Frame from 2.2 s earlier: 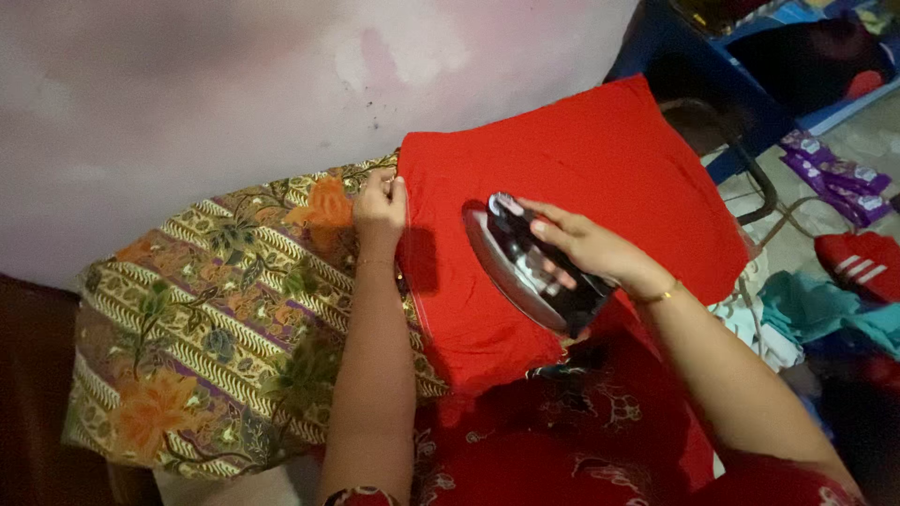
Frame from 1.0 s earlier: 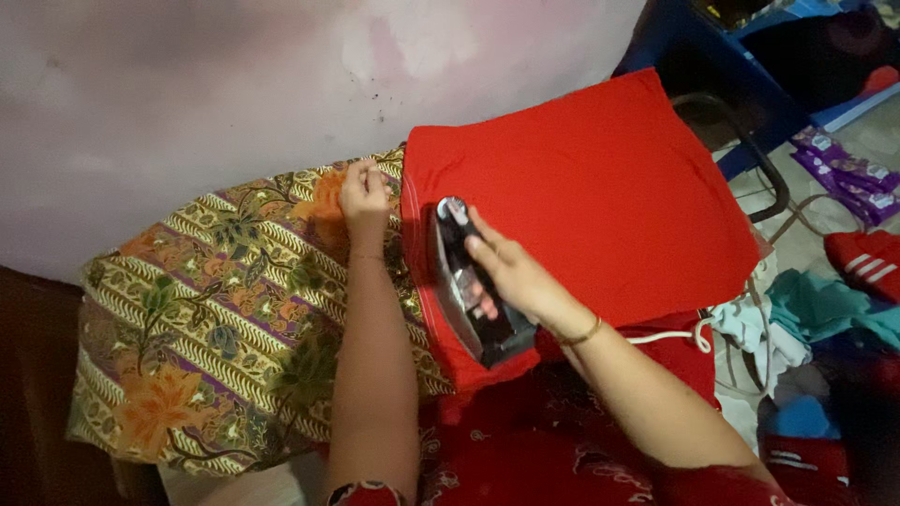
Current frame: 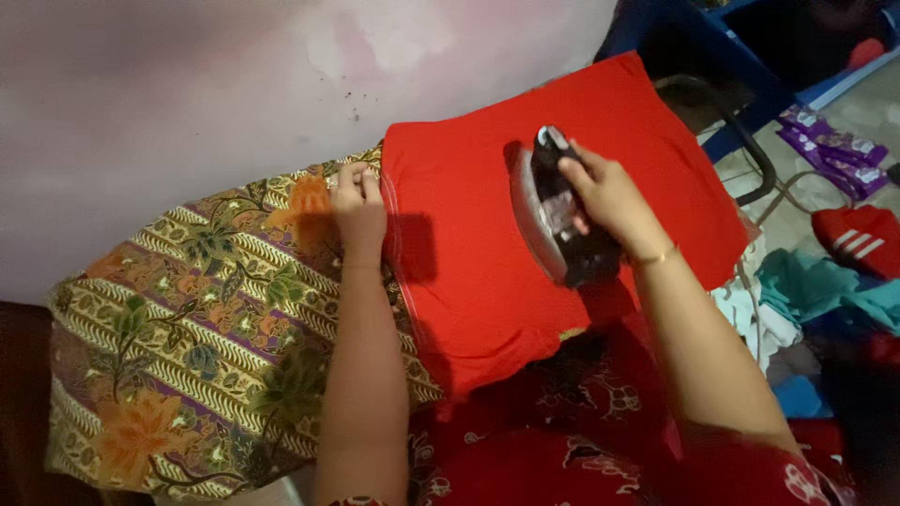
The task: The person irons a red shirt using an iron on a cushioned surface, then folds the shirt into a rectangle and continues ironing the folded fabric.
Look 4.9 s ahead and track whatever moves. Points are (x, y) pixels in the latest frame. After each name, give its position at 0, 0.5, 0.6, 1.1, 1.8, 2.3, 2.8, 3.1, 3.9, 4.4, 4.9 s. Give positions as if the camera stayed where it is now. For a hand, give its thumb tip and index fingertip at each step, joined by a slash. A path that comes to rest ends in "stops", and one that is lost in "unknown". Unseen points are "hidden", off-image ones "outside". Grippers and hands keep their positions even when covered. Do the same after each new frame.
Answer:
black and silver iron: (562, 211) (588, 263) (598, 272) (652, 182) (711, 237) (681, 254) (648, 191) (650, 147) (618, 157) (597, 121) (589, 213)
left hand: (366, 170)/(364, 165) (413, 171)/(403, 151) (454, 183)/(442, 152) (531, 235)/(511, 194) (527, 243)/(509, 198) (529, 238)/(509, 196) (537, 226)/(518, 186) (534, 225)/(514, 185) (527, 220)/(506, 184) (521, 220)/(502, 185) (502, 212)/(471, 182)
right hand: (564, 167)/(566, 145) (588, 222)/(589, 191) (601, 235)/(599, 204) (662, 129)/(656, 122) (723, 197)/(723, 175) (698, 207)/(697, 187) (653, 143)/(656, 123) (656, 94)/(661, 83) (618, 104)/(616, 92) (602, 59)/(607, 52) (589, 172)/(588, 147)

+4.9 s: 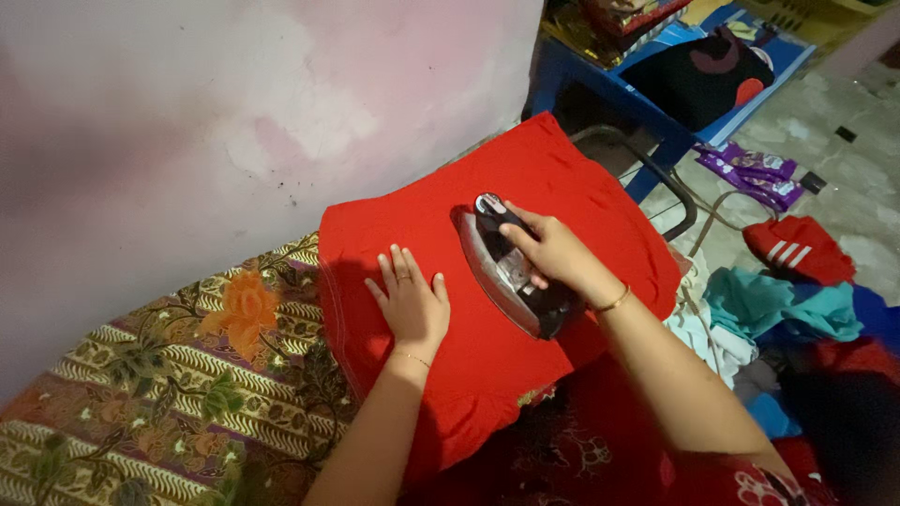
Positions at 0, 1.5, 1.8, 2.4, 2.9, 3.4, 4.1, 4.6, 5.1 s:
black and silver iron: (515, 268) (586, 216) (593, 211) (639, 257) (647, 239) (661, 263) (590, 245) (559, 266) (530, 238)
right hand: (505, 232)/(503, 206) (582, 173)/(590, 156) (590, 164)/(592, 149) (638, 215)/(640, 204) (651, 197)/(653, 183) (663, 222)/(663, 207) (586, 203)/(588, 179) (550, 224)/(550, 200) (521, 195)/(533, 183)

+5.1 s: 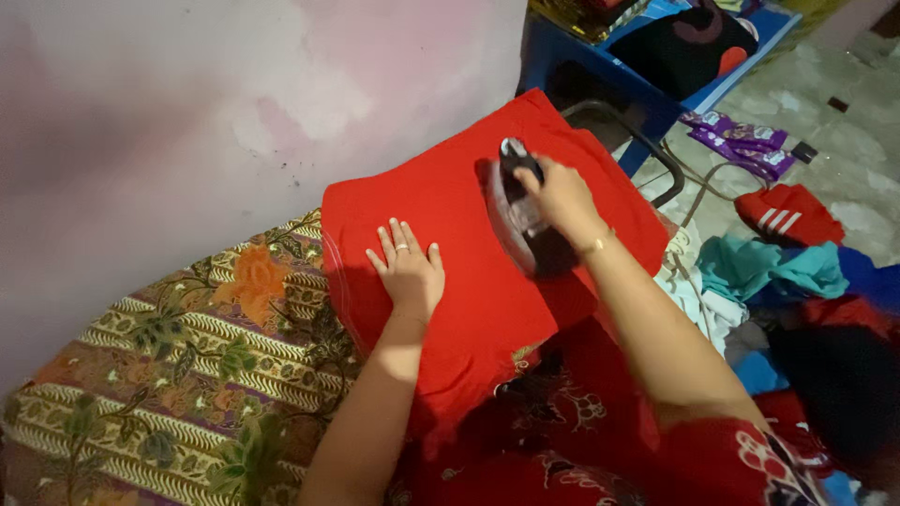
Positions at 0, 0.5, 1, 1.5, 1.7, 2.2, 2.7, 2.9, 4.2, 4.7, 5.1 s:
black and silver iron: (527, 214) (536, 293) (483, 223) (502, 310) (467, 268) (446, 290) (451, 305) (445, 312) (589, 240) (624, 163) (622, 158)
left hand: (433, 246)/(401, 223) (431, 248)/(398, 225) (418, 249)/(388, 225) (377, 236)/(373, 226) (357, 229)/(361, 223) (305, 225)/(315, 219) (297, 221)/(329, 217) (291, 223)/(323, 219) (496, 291)/(471, 249) (497, 305)/(479, 259) (499, 307)/(483, 259)
right hand: (517, 171)/(529, 159) (527, 258)/(540, 232) (474, 189)/(501, 185) (504, 286)/(515, 246) (461, 239)/(469, 209) (438, 268)/(439, 238) (437, 302)/(424, 273) (419, 326)/(448, 285) (563, 219)/(612, 220) (609, 140)/(654, 147) (599, 129)/(635, 140)

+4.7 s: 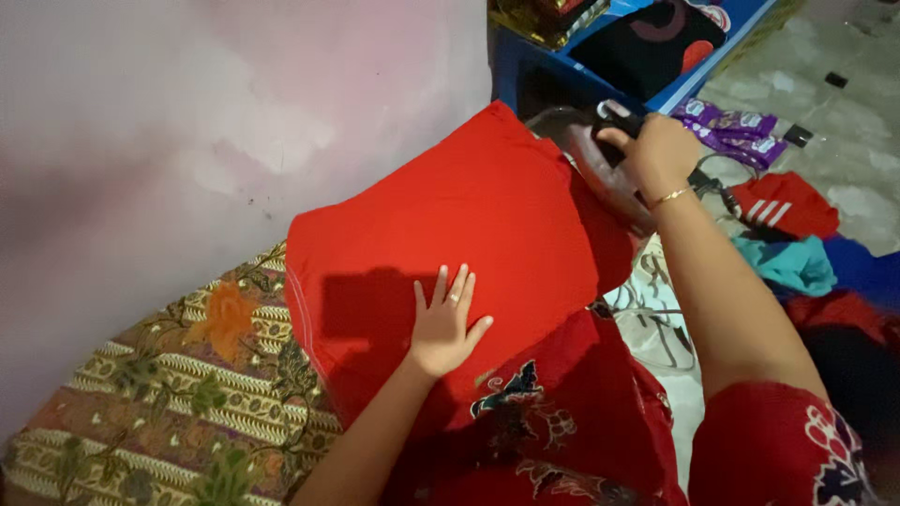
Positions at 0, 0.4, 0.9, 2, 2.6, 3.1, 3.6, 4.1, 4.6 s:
black and silver iron: (616, 162) (619, 152) (598, 144) stops
red shirt: (453, 253) (453, 253) (453, 253) (455, 262) (432, 225) (435, 219) (441, 217) (440, 221) (438, 199)
left hand: (489, 319)/(468, 273) (491, 321)/(472, 273) (493, 322)/(471, 275) (397, 411)/(345, 384) (287, 305)/(305, 292) (358, 284)/(302, 247) (339, 290)/(292, 274) (342, 334)/(303, 336) (292, 293)/(291, 279)
right hand: (597, 140)/(647, 143) (590, 127)/(629, 135) (574, 118)/(612, 123) (636, 241)/(637, 236) (588, 146)/(580, 150) (572, 172)/(580, 155) (594, 193)/(620, 185) (587, 189)/(619, 204) (595, 159)/(592, 162)

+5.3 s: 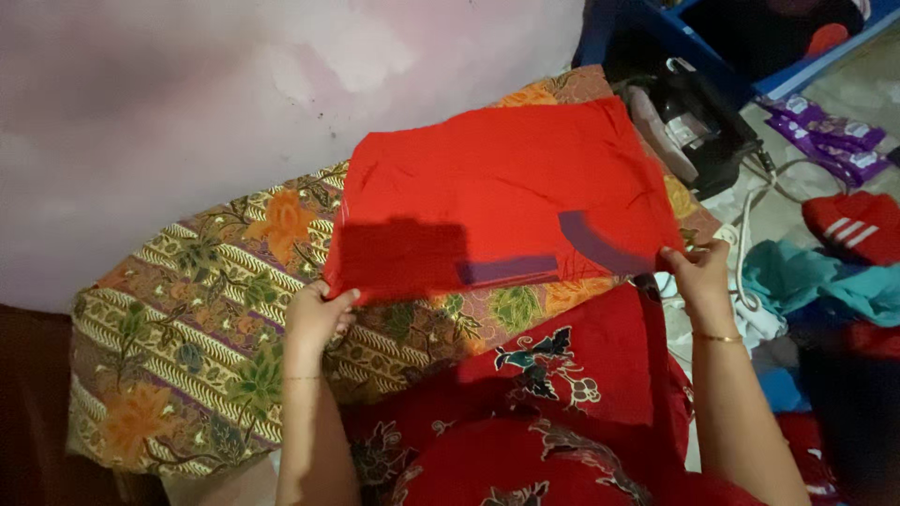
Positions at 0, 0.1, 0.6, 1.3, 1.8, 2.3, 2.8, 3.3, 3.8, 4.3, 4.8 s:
red shirt: (501, 204) (499, 203) (492, 201) (501, 217) (508, 207) (498, 222) (500, 227) (501, 222) (503, 226) stops
left hand: (352, 290)/(347, 295) (354, 290)/(342, 303) (433, 270)/(390, 234) (381, 141)/(371, 161) (368, 106)/(366, 101) (349, 162)/(332, 126) (365, 215)/(343, 191) (372, 198)/(347, 184) (372, 199)/(349, 188) (372, 198)/(342, 183) (402, 202)/(360, 160)
right hand: (667, 248)/(699, 241) (669, 239)/(703, 229) (576, 230)/(597, 187) (609, 136)/(601, 95) (632, 119)/(638, 104) (657, 152)/(667, 138) (673, 179)/(664, 162) (624, 171)/(650, 148) (635, 124)/(662, 128) (624, 135)/(648, 131) (683, 132)/(706, 138)

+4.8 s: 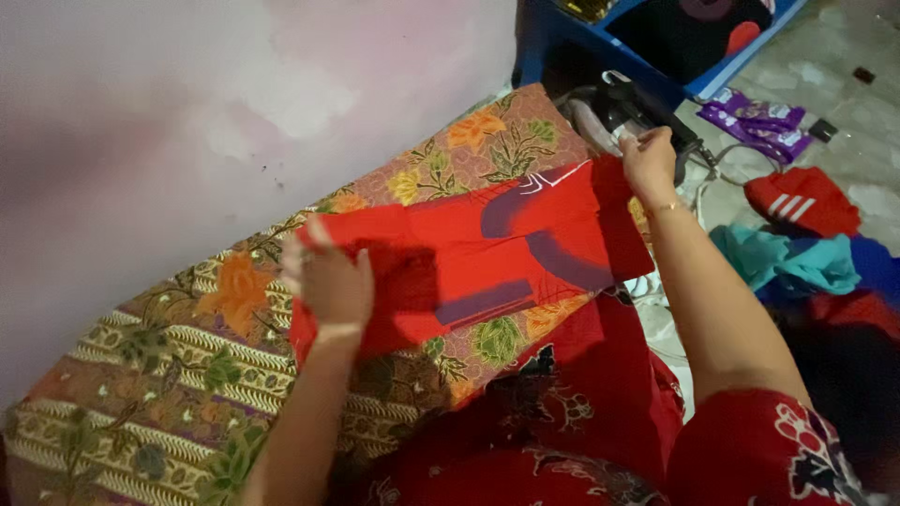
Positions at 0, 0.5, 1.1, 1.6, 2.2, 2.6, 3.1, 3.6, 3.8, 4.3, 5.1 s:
red shirt: (472, 260) (452, 262) (461, 259) (470, 250) (463, 263) (465, 255) (478, 251) (466, 251) stops
left hand: (362, 251)/(310, 216) (583, 236)/(563, 191) (529, 235)/(517, 196) (326, 250)/(297, 244) (326, 267)/(320, 277) (338, 299)/(324, 289) (316, 236)/(295, 245) (282, 221)/(283, 240) (277, 217)/(276, 232) (337, 188)/(316, 190) (560, 244)/(540, 199)
right hand: (626, 140)/(647, 143) (608, 191)/(616, 197) (555, 208)/(581, 172) (402, 223)/(406, 198) (414, 255)/(413, 215) (415, 267)/(414, 230) (449, 235)/(460, 198) (542, 180)/(561, 148) (541, 178)/(561, 145) (634, 179)/(645, 152) (620, 237)/(636, 236)

